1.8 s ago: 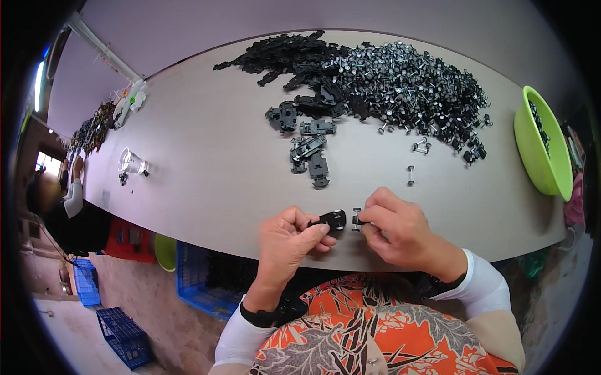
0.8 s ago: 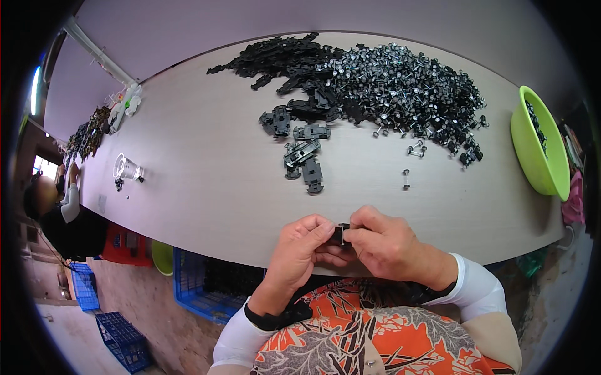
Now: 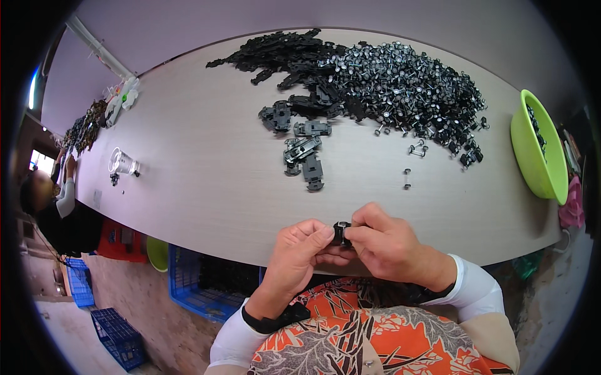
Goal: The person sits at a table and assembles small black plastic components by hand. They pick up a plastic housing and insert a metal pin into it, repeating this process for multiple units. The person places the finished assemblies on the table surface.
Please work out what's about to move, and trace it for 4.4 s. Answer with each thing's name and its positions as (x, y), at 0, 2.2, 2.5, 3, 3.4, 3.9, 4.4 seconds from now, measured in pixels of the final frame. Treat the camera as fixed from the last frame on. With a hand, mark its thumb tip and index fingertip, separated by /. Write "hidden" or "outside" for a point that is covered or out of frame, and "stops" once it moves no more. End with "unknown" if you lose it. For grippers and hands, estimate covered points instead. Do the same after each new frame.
black plastic chassis: (339, 234) (291, 236) (275, 240) (217, 279) hidden hidden hidden
black plastic chassis: (313, 173) (313, 173) (313, 173) (313, 173) (313, 173) (348, 184) (388, 187)
metal axle with wheels: (343, 234) (301, 235) (285, 232) hidden hidden hidden hidden
left hand: (327, 226)/(335, 235) (293, 253)/(300, 234) (279, 257)/(261, 223) (222, 287)/(212, 265) (293, 205)/(284, 195) (346, 194)/(336, 183) (379, 179)/(380, 181)
right hand: (357, 241)/(351, 235) (425, 188)/(424, 179) (414, 192)/(413, 176) (408, 194)/(408, 180) (409, 194)/(408, 179) (409, 194)/(406, 179) (399, 206)/(401, 181)

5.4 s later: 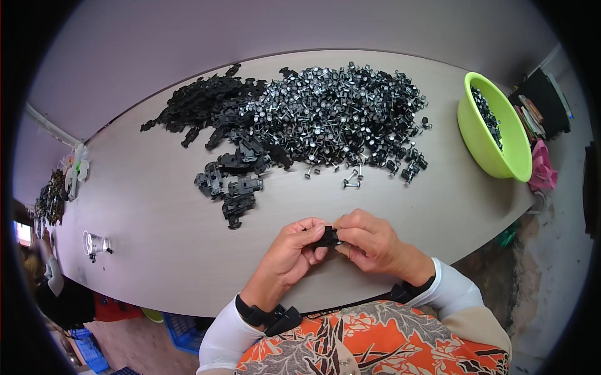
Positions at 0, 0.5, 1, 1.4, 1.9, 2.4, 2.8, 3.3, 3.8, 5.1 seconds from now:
black plastic chassis: (324, 237) (319, 232) (335, 237) (332, 235) (337, 229) (344, 233) (348, 237) (335, 240) (336, 246) (173, 260)
metal axle with wheels: (336, 236) (330, 233) (349, 238) hidden hidden hidden hidden hidden hidden hidden
small cluster of wheeled axles: hidden hidden (379, 205) (344, 221) (347, 214) (359, 211) (351, 217) (341, 230) (340, 228) (339, 233)
left hand: (321, 224)/(327, 227) (315, 221)/(318, 220) (321, 221)/(337, 225) (322, 222)/(339, 224) (321, 221)/(320, 229) (324, 225)/(322, 236) (329, 227)/(328, 236) (327, 226)/(324, 237) (328, 235)/(330, 245) (227, 223)/(220, 210)
right hand: (340, 244)/(338, 235) (396, 194)/(395, 183) (382, 217)/(380, 205) (353, 237)/(352, 232) (357, 227)/(357, 219) (371, 211)/(367, 204) (363, 219)/(360, 214) (354, 246)/(348, 242) (351, 253)/(345, 250) (346, 225)/(339, 225)

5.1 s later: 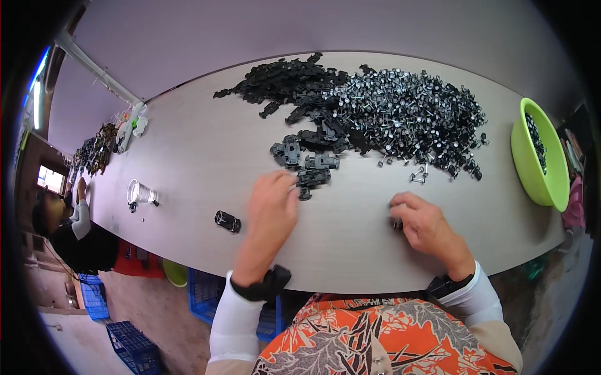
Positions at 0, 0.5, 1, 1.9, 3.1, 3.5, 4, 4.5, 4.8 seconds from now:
black plastic chassis: hidden (328, 185) (359, 200) (380, 214) (375, 215) (385, 221) (387, 228) (384, 234) (364, 239)
black plastic chassis: hidden (335, 168) (400, 188) stops
metal axle with wheels: (418, 179) (418, 179) (412, 191) (396, 216) (385, 216) hidden hidden hidden hidden
left hand: (294, 194)/(291, 180) (327, 190)/(321, 180) (354, 198)/(355, 188) (384, 211)/(384, 211) (370, 204)/(373, 208) (378, 206)/(388, 219) (383, 219)/(381, 232) (378, 234)/(379, 236) (372, 245)/(361, 240)
right hand: (405, 217)/(399, 214) (419, 187)/(419, 183) (410, 205)/(416, 193) (400, 228)/(396, 209) (409, 236)/(401, 229) (399, 235)/(396, 228) (389, 242)/(393, 236) (383, 250)/(384, 227) (381, 257)/(371, 241)

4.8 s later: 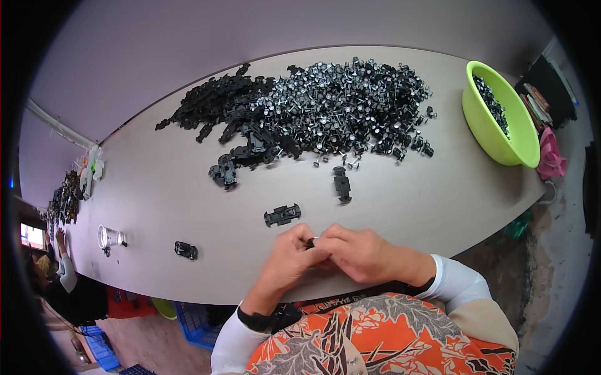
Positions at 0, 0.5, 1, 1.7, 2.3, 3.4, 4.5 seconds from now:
black plastic chassis: (311, 244) (205, 246) stops
black plastic chassis: (282, 215) (282, 215) (292, 211) (334, 227) (337, 228) (345, 231) (338, 235)
metal axle with wheels: hidden (351, 158) (369, 200) (347, 224) (348, 226) (356, 231) hidden
metal axle with wheels: hidden hidden hidden hidden hidden (404, 180) (341, 231)
left hand: (324, 247)/(313, 244) (204, 250)/(189, 242) (292, 218)/(287, 206) (335, 218)/(337, 221) (334, 211)/(338, 222) (336, 212)/(347, 221) (334, 222)/(333, 232)
right hand: (335, 258)/(318, 244) (360, 169)/(355, 165) (377, 209)/(373, 195) (351, 235)/(343, 215) (352, 239)/(342, 217) (403, 184)/(396, 174) (348, 237)/(344, 234)

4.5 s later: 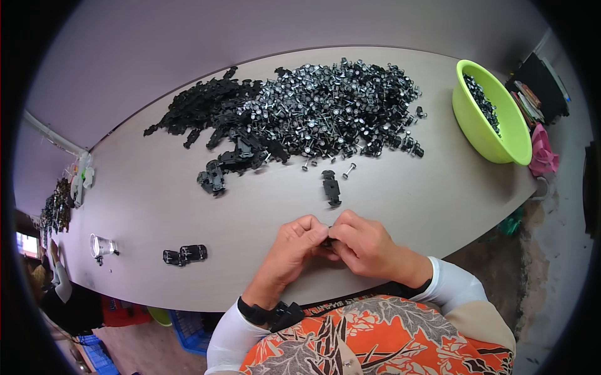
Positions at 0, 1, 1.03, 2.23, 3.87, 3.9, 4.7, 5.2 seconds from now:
black plastic chassis: (328, 240) (210, 236) stops
black plastic chassis: (331, 188) (331, 188) (330, 186) (335, 217) (336, 211) (337, 211) (336, 218) (328, 221)
metal axle with wheels: (348, 171) (349, 165) (350, 165) (344, 214) (349, 210) (350, 210) hidden hidden
metal axle with wheels: hidden hidden hidden hidden (362, 186) (360, 190) (339, 216) hidden
left hand: (323, 227)/(322, 237) (325, 204)/(313, 186) (336, 200)/(325, 182) (329, 207)/(333, 214) (324, 198)/(340, 199) (325, 199)/(341, 200) (331, 206)/(338, 217) (331, 221)/(317, 219)
right hand: (338, 242)/(334, 238) (350, 182)/(351, 177) (349, 182)/(350, 177) (345, 225)/(346, 215) (371, 190)/(366, 187) (369, 194)/(365, 191) (350, 223)/(345, 222) (361, 210)/(353, 194)

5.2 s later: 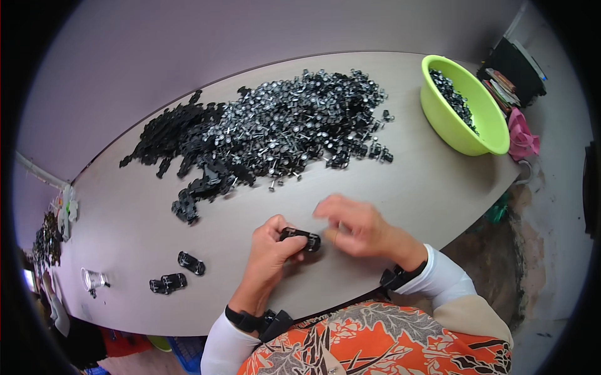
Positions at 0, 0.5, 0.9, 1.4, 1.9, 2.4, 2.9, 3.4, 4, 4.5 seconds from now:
black plastic chassis: (300, 239) (200, 269) (192, 268) (182, 266) stops
black plastic chassis: hidden hidden hidden (257, 217) (251, 217) (290, 242) (284, 236) (293, 241) (303, 249) (312, 249)
black plastic chassis: hidden hidden hidden hidden (292, 189) (292, 209) stops
left hand: (305, 238)/(291, 237) (199, 277)/(187, 266) (195, 214)/(180, 199) (259, 224)/(254, 201) (244, 220)/(247, 207) (291, 243)/(287, 236) (289, 244)/(287, 220) (294, 242)/(294, 238) (298, 227)/(307, 241) (303, 232)/(313, 241)
right hand: (334, 224)/(323, 210) (381, 156)/(377, 141) (328, 177)/(320, 170) (296, 201)/(280, 194) (317, 217)/(308, 204) (321, 194)/(311, 186) (333, 208)/(331, 198) (337, 216)/(330, 205) (320, 257)/(308, 242) (381, 186)/(381, 174)

